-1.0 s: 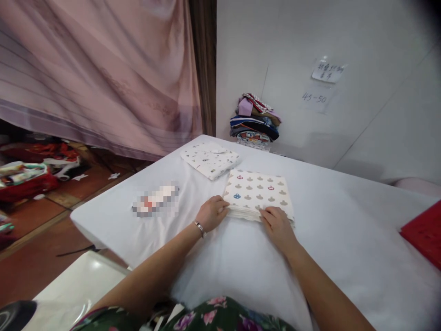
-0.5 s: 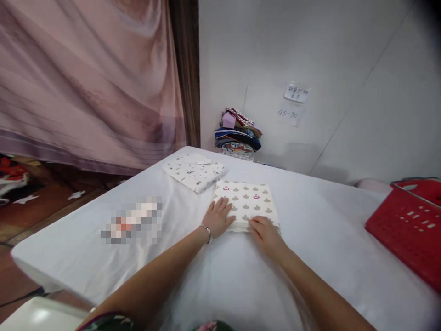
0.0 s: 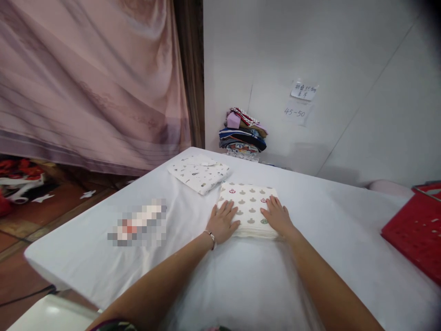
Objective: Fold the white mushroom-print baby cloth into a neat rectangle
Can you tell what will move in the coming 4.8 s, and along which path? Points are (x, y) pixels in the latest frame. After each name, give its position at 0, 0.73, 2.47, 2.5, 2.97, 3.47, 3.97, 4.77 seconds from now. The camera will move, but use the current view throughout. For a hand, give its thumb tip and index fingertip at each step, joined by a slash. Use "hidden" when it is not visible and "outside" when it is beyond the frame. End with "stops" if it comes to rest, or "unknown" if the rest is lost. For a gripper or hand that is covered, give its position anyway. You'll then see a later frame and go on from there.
white mushroom-print baby cloth: (249, 209) (249, 209) (253, 214) (257, 215) (263, 228) (262, 227) (258, 227) (257, 229)
left hand: (238, 222)/(237, 210) (243, 200)/(237, 190) (231, 208)/(220, 206) (232, 211)/(222, 208) (236, 200)/(230, 191) unknown
right hand: (263, 210)/(266, 201) (258, 200)/(262, 189) unknown

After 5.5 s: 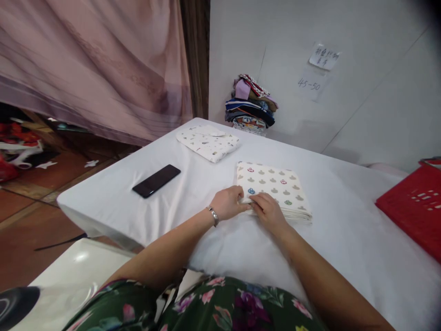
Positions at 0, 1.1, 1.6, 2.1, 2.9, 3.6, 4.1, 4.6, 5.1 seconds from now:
left hand: (249, 206)/(242, 200) (245, 205)/(243, 205) (245, 206)/(241, 207) (247, 207)/(249, 200) (246, 202)/(247, 200) (243, 201)/(245, 201) (239, 205)/(249, 207) (243, 205)/(248, 204) (244, 203)/(245, 200)
right hand: (254, 203)/(249, 200) (256, 206)/(251, 203) (260, 208)/(255, 205) (268, 206)/(263, 206) (272, 207)/(264, 206) (262, 208)/(257, 212) (265, 211)/(257, 203) (312, 218)/(307, 208) (307, 213)/(304, 207)

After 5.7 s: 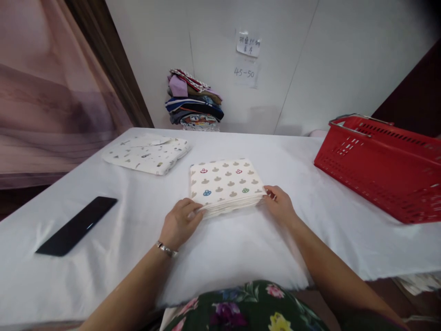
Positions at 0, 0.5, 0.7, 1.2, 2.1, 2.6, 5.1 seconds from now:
left hand: (203, 212)/(203, 208) (201, 215)/(203, 207) (201, 213)/(201, 207) (198, 214)/(202, 212) (200, 204)/(193, 201) (214, 191)/(206, 179) (204, 185)/(198, 176)
right hand: (267, 196)/(264, 188) (261, 204)/(256, 191) (261, 201)/(255, 192) (262, 200)/(254, 195) (259, 187)/(263, 180) (246, 180)/(246, 168) (251, 169)/(257, 163)

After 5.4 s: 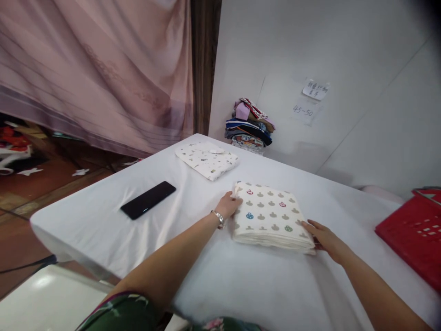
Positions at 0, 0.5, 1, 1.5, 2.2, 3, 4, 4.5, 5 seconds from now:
white mushroom-print baby cloth: (269, 215) (278, 219) (279, 222) (285, 222) (280, 222) (277, 223) (278, 222) (264, 201) (266, 198)
left hand: (242, 200)/(233, 193) (254, 211)/(243, 203) (240, 204)/(241, 198) (244, 197)/(247, 192) (241, 195)/(245, 191) (259, 203)/(263, 192) (259, 197)/(252, 187) (249, 180)/(248, 170) (288, 220)/(289, 208)
right hand: (302, 220)/(306, 221) (312, 220)/(316, 214) (292, 214)/(294, 202) (261, 227)/(263, 210) (268, 213)/(268, 199) (281, 199)/(284, 191) (315, 219)/(313, 224) (300, 212)/(301, 211) (309, 216)/(304, 214)

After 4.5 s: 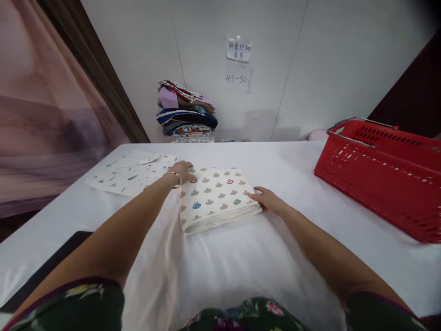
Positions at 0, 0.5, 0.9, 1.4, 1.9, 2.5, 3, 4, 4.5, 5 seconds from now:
left hand: (196, 181)/(193, 170) (240, 207)/(239, 194) (246, 201)/(245, 203) (246, 202)/(245, 204) (247, 205)/(247, 202) (251, 219)/(256, 203) (225, 231)/(231, 216) (187, 230)/(189, 227) (205, 221)/(207, 213) (211, 217)/(212, 215)
right hand: (249, 194)/(254, 188) (258, 193)/(257, 190) (257, 203)/(254, 191) (258, 211)/(257, 208) (261, 212)/(261, 210) (257, 199)/(252, 194) (248, 215)/(242, 200) (250, 211)/(243, 209) stops

